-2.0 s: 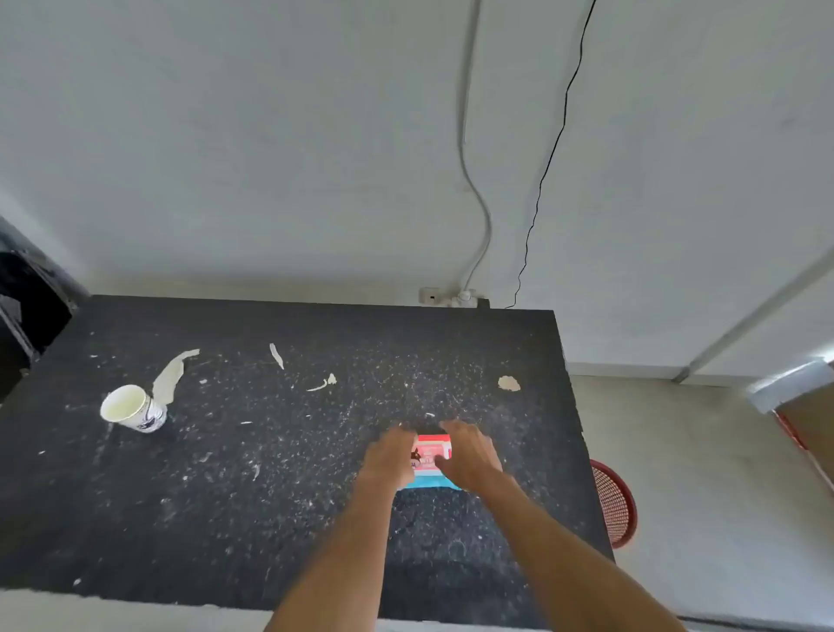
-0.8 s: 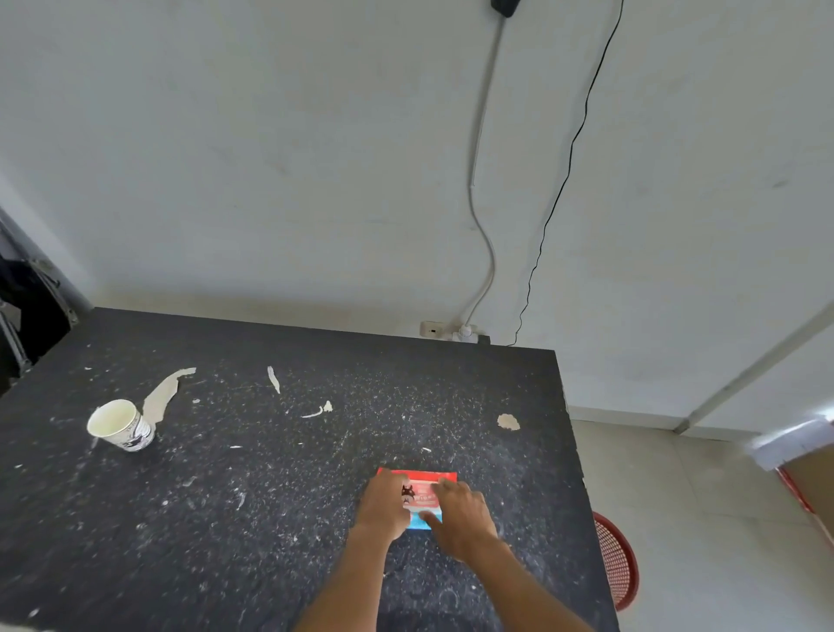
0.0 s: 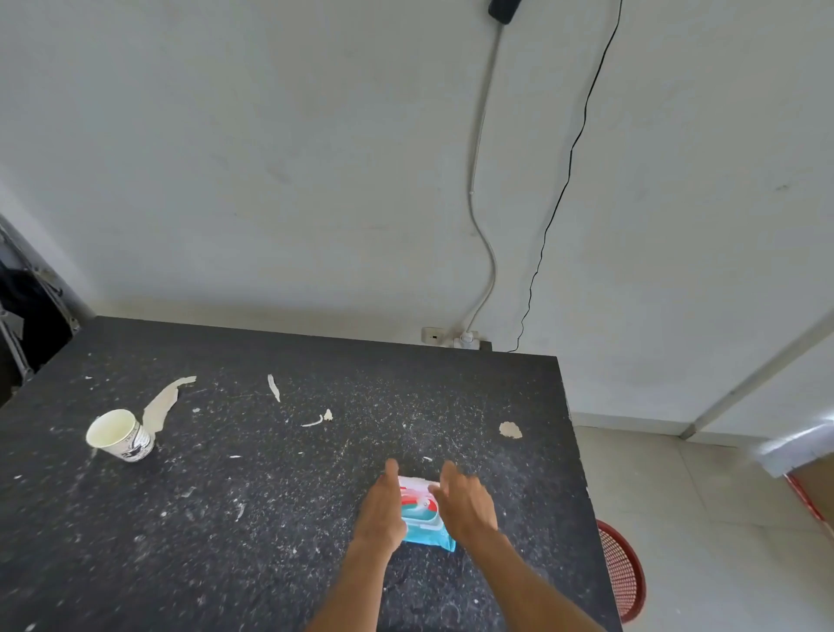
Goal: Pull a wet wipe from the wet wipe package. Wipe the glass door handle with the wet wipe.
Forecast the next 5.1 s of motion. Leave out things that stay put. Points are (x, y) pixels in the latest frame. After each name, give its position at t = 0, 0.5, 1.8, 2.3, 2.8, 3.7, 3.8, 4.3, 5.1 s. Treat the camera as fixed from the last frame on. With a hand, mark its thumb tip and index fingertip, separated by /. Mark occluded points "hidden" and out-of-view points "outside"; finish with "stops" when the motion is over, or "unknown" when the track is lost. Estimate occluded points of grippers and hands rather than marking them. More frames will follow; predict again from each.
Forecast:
red and blue wet wipe package: (421, 517) (427, 489) (435, 483) (432, 483) (440, 488) (427, 566) (427, 566) (427, 566) hidden
white wet wipe: hidden (441, 483) (475, 447) (450, 548) (446, 512) (467, 174) (468, 148) outside outside
left hand: (405, 516)/(394, 458) (415, 512)/(400, 479) (431, 507)/(425, 471) (423, 519)/(434, 483) (427, 485)/(430, 464) (449, 184)/(448, 193) (441, 153)/(444, 166) (436, 52)/(453, 75) outside
right hand: (431, 483)/(441, 476) (441, 486)/(440, 485) (498, 457)/(495, 458) (447, 505)/(441, 474) (460, 474)/(446, 447) (508, 153)/(499, 80) (499, 121)/(503, 46) (521, 59)/(517, 2) outside

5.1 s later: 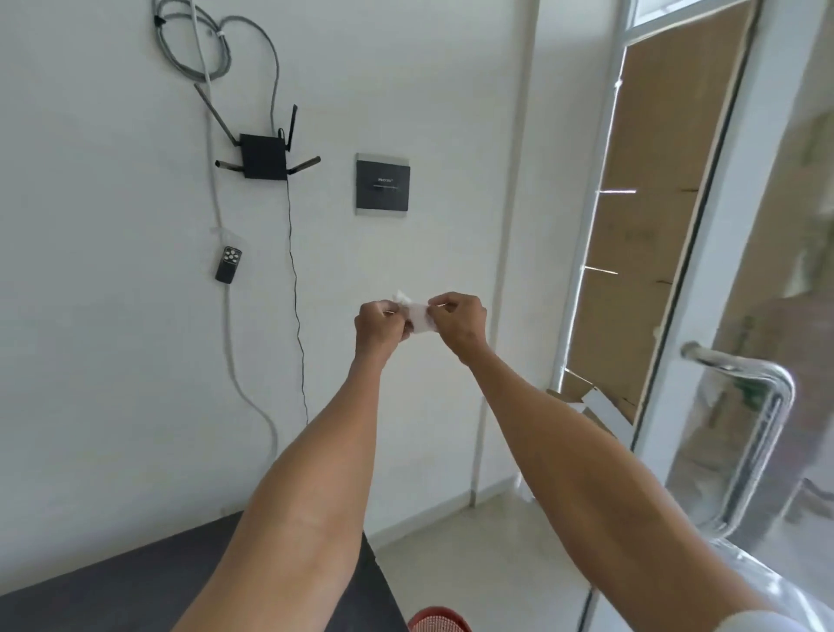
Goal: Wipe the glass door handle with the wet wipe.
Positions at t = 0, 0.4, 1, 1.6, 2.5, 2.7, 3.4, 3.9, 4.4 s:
white wet wipe: (417, 314) (554, 322) (651, 334) (690, 338) (709, 347) stops
glass door with white frame and chrome handle: (775, 378) (775, 378) (775, 378) (775, 378) outside outside outside outside outside
left hand: (402, 315)/(409, 319) (535, 320)/(540, 327) (649, 313)/(634, 318) (679, 313)/(656, 319) (695, 355)/(672, 338) (688, 340)/(673, 326) (697, 328)/(678, 310) (693, 328)/(678, 308) (686, 325)/(675, 308)
right hand: (437, 313)/(428, 309) (569, 314)/(565, 309) (667, 321)/(660, 329) (707, 312)/(703, 317) (706, 350)/(725, 356) (709, 356)/(734, 359) (722, 355)/(730, 357) (716, 355)/(703, 351) (726, 359)/(728, 365)

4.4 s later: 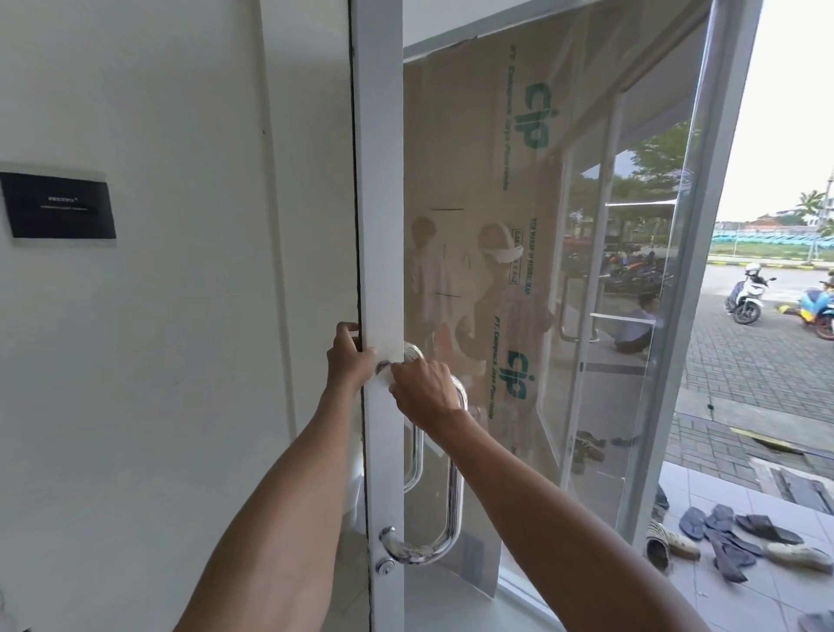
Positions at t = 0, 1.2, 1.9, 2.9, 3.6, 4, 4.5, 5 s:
white wet wipe: (388, 375) hidden hidden (430, 376) (406, 374) (418, 377) (447, 386) (453, 404)
right hand: (401, 380)/(404, 385) (396, 371)/(383, 369) (398, 378)/(384, 369) (429, 385)/(431, 362) (408, 386)/(407, 363) (421, 388)/(421, 365) (438, 388)/(447, 378) (444, 404)/(456, 394)

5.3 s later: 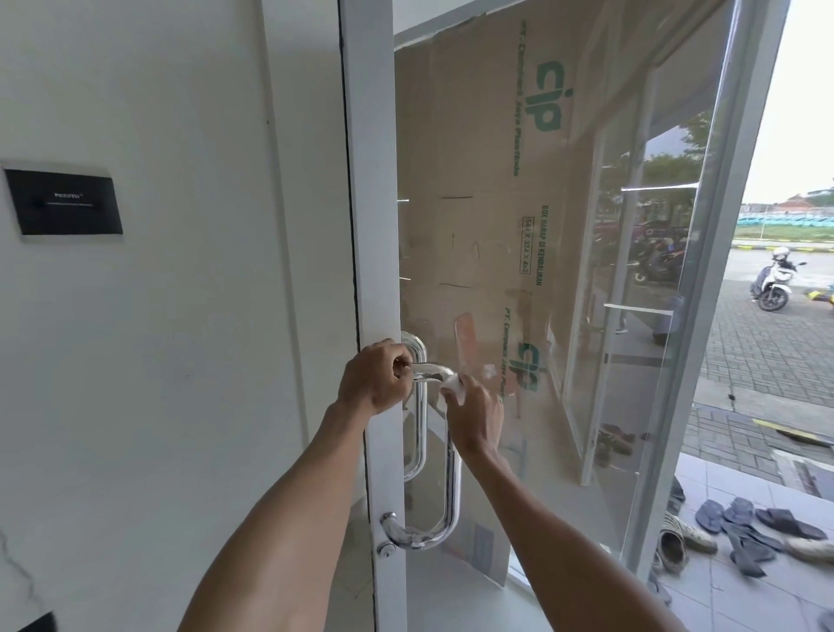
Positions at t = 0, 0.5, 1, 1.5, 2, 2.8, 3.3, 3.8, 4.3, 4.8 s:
white wet wipe: (453, 387) (451, 401) (448, 384) (450, 411) (448, 402) (447, 386) (442, 427) (437, 409) (433, 461) (434, 412)
left hand: (404, 369)/(410, 369) (410, 376)/(406, 370) (408, 375)/(405, 368) (410, 374)/(405, 367) (409, 374)/(404, 367) (406, 371)/(402, 363) (402, 365)/(399, 355) (401, 363)/(397, 352) stops
right hand: (445, 387)/(453, 381) (442, 401)/(452, 404) (440, 386)/(444, 385) (440, 411)/(450, 422) (439, 402)/(445, 411) (439, 387)/(443, 394) (435, 432)/(440, 440) (429, 410)/(436, 418) (429, 458)/(434, 462) (426, 407)/(432, 414)

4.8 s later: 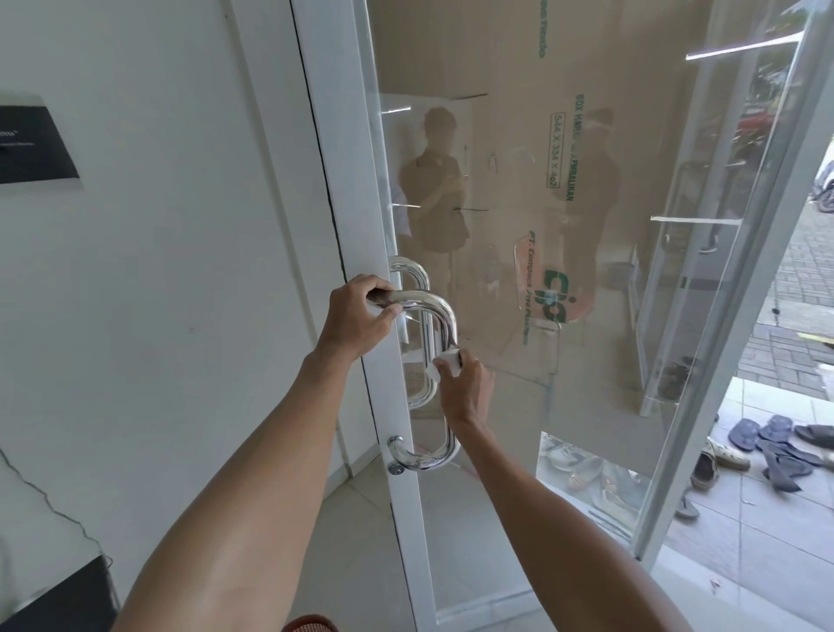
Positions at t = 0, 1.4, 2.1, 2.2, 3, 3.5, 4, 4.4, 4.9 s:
white wet wipe: (447, 362) (447, 391) (444, 426) (443, 437) (435, 436) (442, 422) (442, 418) (437, 364) (429, 300)
glass door with white frame and chrome handle: (547, 293) (532, 304) (525, 306) (525, 306) (519, 307) (518, 307) (518, 306) (515, 305) (511, 302)
left hand: (396, 307)/(394, 292) (391, 305)/(388, 289) (390, 304)/(388, 288) (390, 304)/(389, 288) (388, 299)/(385, 284) (387, 299)/(385, 283) (386, 299)/(384, 284) (384, 295)/(383, 280) (362, 309)/(382, 280)
right hand: (437, 358)/(445, 365) (440, 390)/(446, 393) (438, 425)/(444, 426) (438, 432)/(444, 435) (430, 425)/(447, 432) (433, 418)/(440, 429) (432, 414)/(441, 425) (427, 362)/(440, 377) (414, 304)/(427, 296)

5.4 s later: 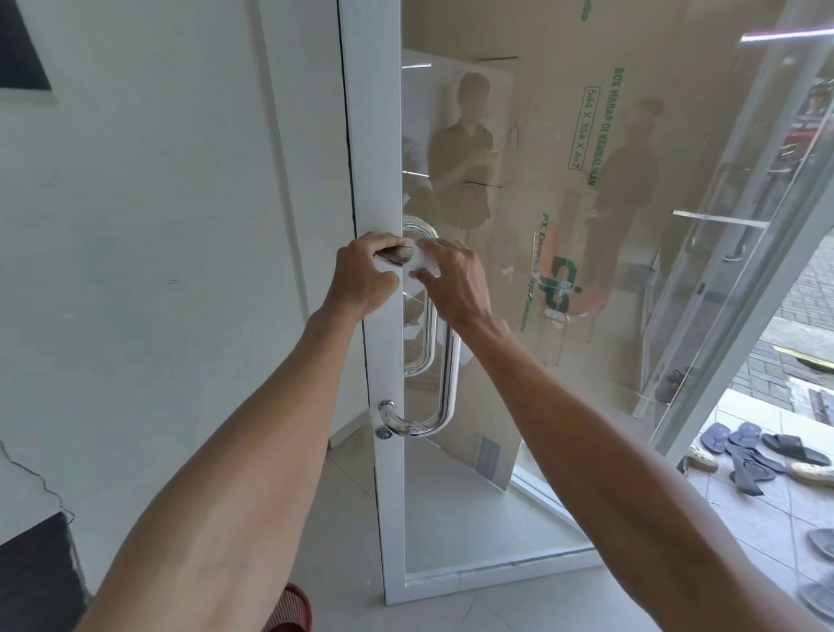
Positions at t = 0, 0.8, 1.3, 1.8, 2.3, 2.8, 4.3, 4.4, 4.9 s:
white wet wipe: (420, 262) (422, 258) (382, 232) (374, 238) (371, 255) (429, 256) (462, 246) (455, 261) (435, 260)
glass door with white frame and chrome handle: (550, 279) (556, 280) (560, 279) (565, 276) (567, 279) (575, 276) (581, 281) (579, 280) (572, 278)
left hand: (379, 281)/(405, 244) (408, 266)/(410, 237) (371, 257)/(369, 238) (384, 241)/(395, 240) (372, 242)/(390, 246) (452, 314)/(425, 261) (430, 288)/(457, 252) (418, 293)/(453, 250) (405, 270)/(409, 245)
right hand: (413, 273)/(418, 243) (442, 292)/(449, 286) (440, 297)/(452, 295) (441, 299)/(456, 303) (440, 303)/(454, 303) (449, 301)/(469, 307) (460, 268)/(485, 215) (462, 258)/(458, 239) (433, 264)/(445, 254)

